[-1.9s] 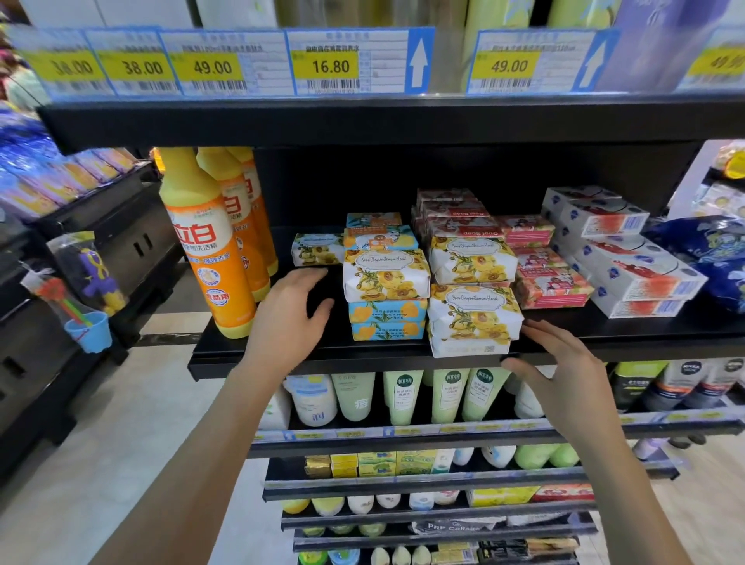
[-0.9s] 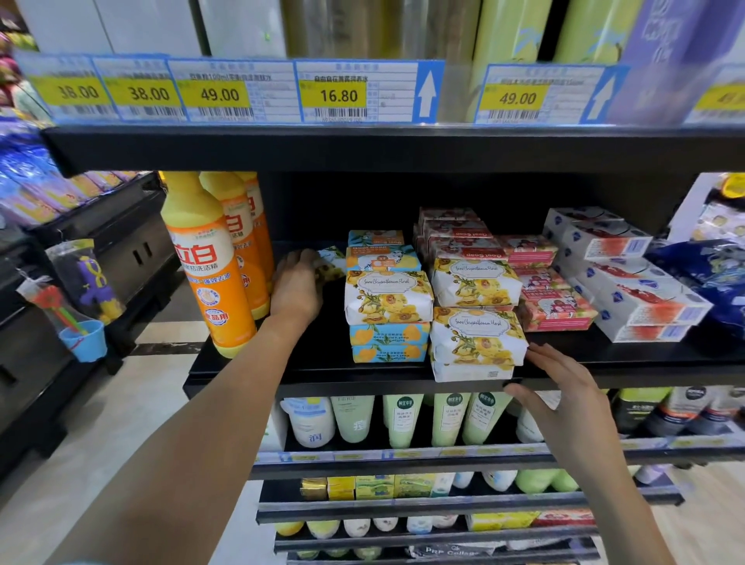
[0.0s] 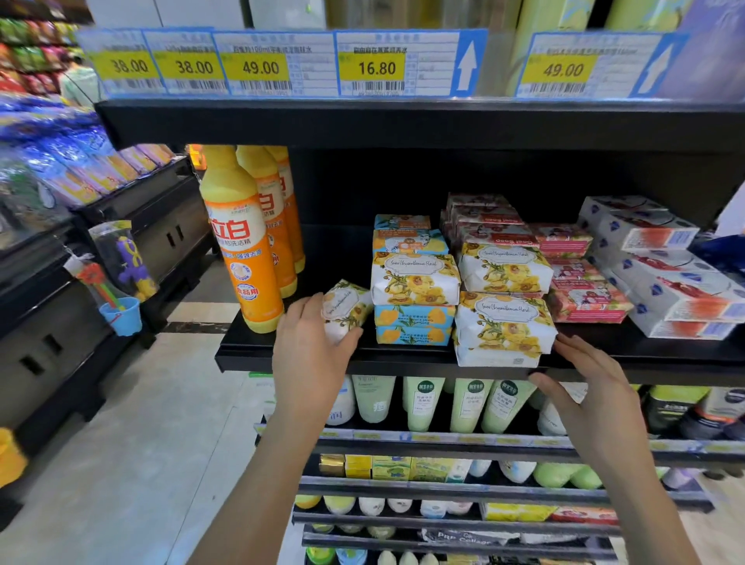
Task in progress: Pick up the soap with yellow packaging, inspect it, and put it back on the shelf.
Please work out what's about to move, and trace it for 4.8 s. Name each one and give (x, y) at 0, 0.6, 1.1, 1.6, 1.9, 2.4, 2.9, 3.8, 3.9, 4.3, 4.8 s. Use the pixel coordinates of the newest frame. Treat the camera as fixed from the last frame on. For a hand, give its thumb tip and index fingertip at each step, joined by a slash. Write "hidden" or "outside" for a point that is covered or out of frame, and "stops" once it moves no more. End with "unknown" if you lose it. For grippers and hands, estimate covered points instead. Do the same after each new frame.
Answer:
white and yellow floral soap: (346, 310) (360, 374) (451, 395) (446, 426) (406, 412) (357, 405) (321, 398) (318, 395) (322, 397) (336, 397) (340, 396)
left hand: (356, 328)/(318, 292) (360, 417)/(340, 336) (439, 433)/(399, 338) (421, 434)/(409, 395) (395, 427)/(374, 374) (338, 406)/(347, 386) (314, 407)/(304, 357) (305, 399)/(316, 367) (311, 404)/(319, 367) (321, 409)/(322, 356) (328, 399)/(339, 380)
right hand: (533, 380)/(552, 347) (459, 390)/(454, 360) (471, 390)/(468, 353) (467, 422)/(456, 379) (418, 428)/(424, 382) (373, 444)/(383, 380) (331, 407)/(351, 369) (334, 420)/(359, 349) (343, 409)/(350, 364) (352, 411)/(356, 373) (353, 428)/(364, 372)

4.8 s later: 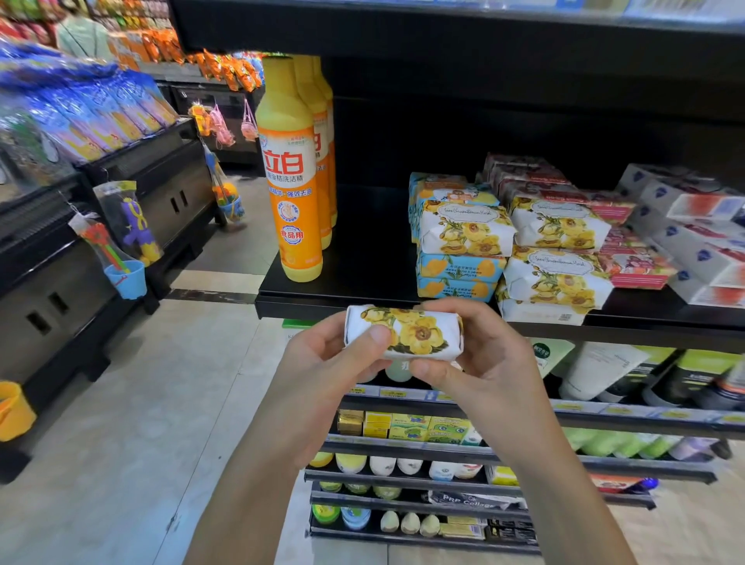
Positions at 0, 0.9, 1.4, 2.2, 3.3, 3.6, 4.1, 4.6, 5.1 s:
white and yellow floral soap: (404, 332) (397, 339) (391, 334) (372, 291) (387, 237) (390, 233) (387, 217) stops
white and yellow floral soap: (466, 230) (466, 230) (466, 230) (466, 230) (466, 230) (466, 230) (466, 230) (471, 230) (398, 259)
left hand: (390, 337)/(391, 324) (370, 341)/(364, 307) (384, 347)/(355, 298) (365, 314)/(329, 260) (378, 258)/(380, 240) (387, 255)/(383, 228) (466, 252)/(431, 187) (468, 245)/(433, 192) (389, 290)/(349, 227)
right hand: (411, 367)/(423, 313) (407, 383)/(427, 309) (400, 380)/(426, 300) (425, 341)/(437, 302) (443, 340)/(441, 309) (449, 333)/(449, 300) (552, 238)/(599, 198) (547, 239)/(591, 199) (558, 228)/(614, 185)

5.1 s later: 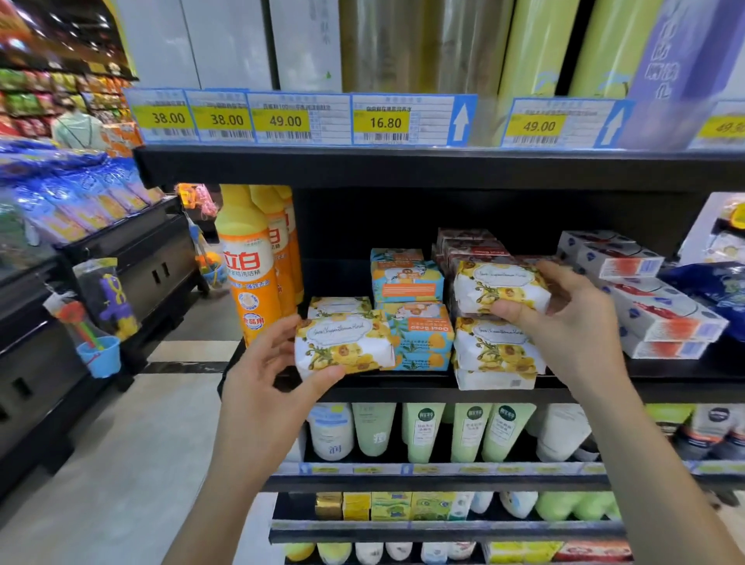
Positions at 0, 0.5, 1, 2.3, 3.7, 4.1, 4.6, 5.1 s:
white and yellow floral soap: (343, 345) (333, 365) (335, 355) (338, 319) stops
white and yellow floral soap: (501, 288) (417, 361) (399, 423) (338, 379) (333, 349) stops
white and yellow floral soap: (498, 347) (498, 347) (498, 347) (498, 347) (498, 347) (499, 347) (570, 338) (584, 348)
left hand: (337, 374)/(301, 314) (329, 383)/(294, 334) (320, 376)/(301, 345) (286, 402)/(262, 375) (286, 405)/(261, 375) (318, 407)/(304, 378) (496, 390)/(461, 336) (500, 396)/(472, 366)
right hand: (489, 303)/(536, 260) (414, 404)/(451, 317) (388, 475)/(426, 380) (318, 404)/(363, 367) (437, 353)/(468, 330) (485, 368)/(518, 313) (568, 362)/(581, 306) (576, 373)/(599, 320)

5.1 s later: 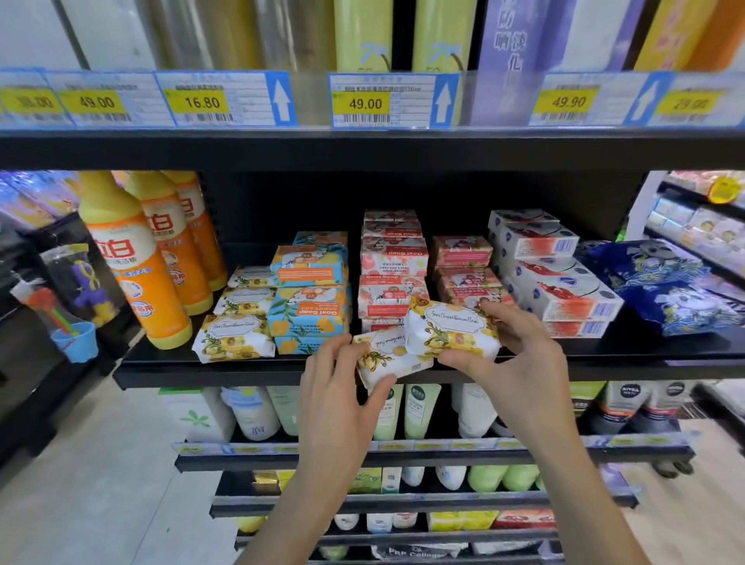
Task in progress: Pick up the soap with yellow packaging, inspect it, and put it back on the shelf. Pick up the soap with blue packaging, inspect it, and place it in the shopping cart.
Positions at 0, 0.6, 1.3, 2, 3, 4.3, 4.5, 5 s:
white and yellow floral soap: (452, 330) (445, 329) (250, 245) (244, 258) (256, 256) stops
white and yellow floral soap: (391, 355) (391, 365) (255, 369) (183, 367) (195, 355) (244, 286) stops
blue and orange Goat Soap box: (309, 264) (309, 264) (309, 264) (309, 264) (309, 264) (307, 257) (319, 263) (308, 286)
left hand: (389, 377)/(365, 348) (397, 389)/(366, 337) (246, 412)/(218, 353) (169, 408)/(140, 349) (173, 393)/(166, 320) (197, 390)/(188, 362) (197, 390)/(186, 360) (181, 367)/(181, 346)
right hand: (439, 355)/(475, 301) (436, 363)/(469, 293) (236, 273)/(273, 215) (235, 275)/(259, 232) (164, 391)/(169, 316) (255, 280)/(265, 230) (295, 285)/(305, 236) (276, 320)/(286, 251)

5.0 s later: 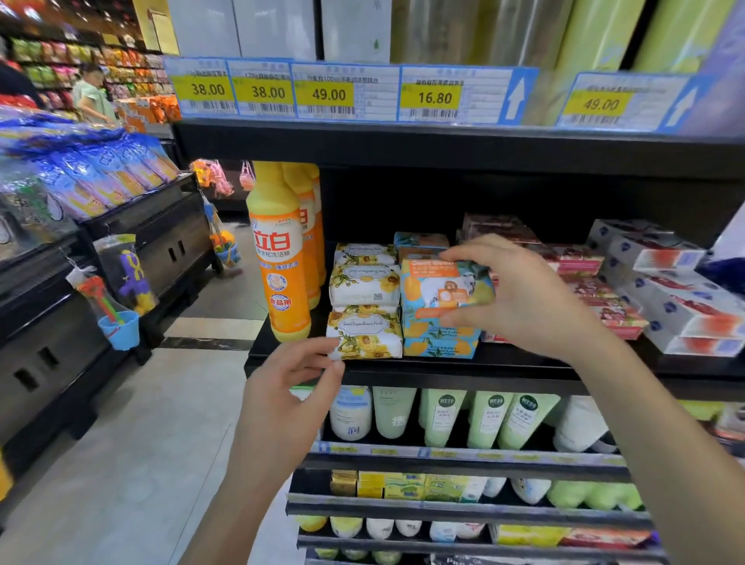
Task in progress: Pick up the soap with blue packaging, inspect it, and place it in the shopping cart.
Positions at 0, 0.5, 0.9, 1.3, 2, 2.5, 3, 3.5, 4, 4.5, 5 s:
blue and orange Goat Soap box: (447, 289) (479, 393) (517, 408) (535, 411) (524, 406) (530, 416) (542, 408) (545, 403) (718, 509) outside outside
left hand: (337, 364)/(339, 343) (444, 402)/(429, 366) (487, 417)/(463, 381) (498, 415)/(478, 386) (484, 397)/(495, 407) (487, 393)/(486, 388) (519, 413)/(489, 407) (545, 429)/(505, 408) (622, 475)/(626, 456) outside outside
right hand: (437, 322)/(439, 253) (467, 440)/(472, 350) (539, 425)/(532, 379) (546, 417)/(545, 382) (545, 402)/(526, 382) (545, 408)/(534, 380) (578, 397)/(549, 380) (569, 402)/(546, 380) outside/(725, 498) outside outside

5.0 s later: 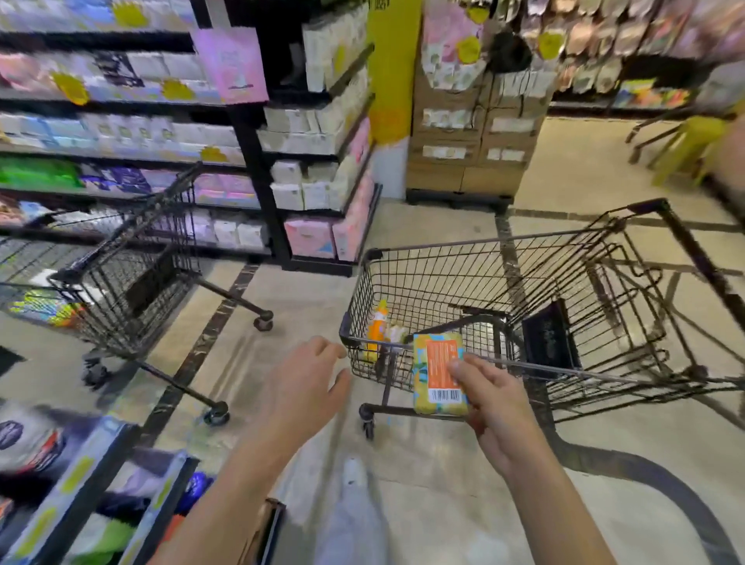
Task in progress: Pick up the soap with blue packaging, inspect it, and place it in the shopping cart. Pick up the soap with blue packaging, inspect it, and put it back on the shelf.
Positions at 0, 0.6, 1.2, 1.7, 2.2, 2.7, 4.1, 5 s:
blue and orange Goat Soap box: (440, 373) (423, 283) (416, 334) (415, 332) (415, 332) hidden hidden hidden
left hand: (347, 364)/(345, 351) (362, 280)/(349, 279) (369, 286)/(361, 295) (357, 291)/(350, 289) (316, 355)/(305, 363) outside unknown
right hand: (449, 368)/(445, 360) (428, 283)/(429, 283) (419, 336)/(423, 335) (411, 315)/(411, 316) (334, 318)/(323, 324) outside unknown

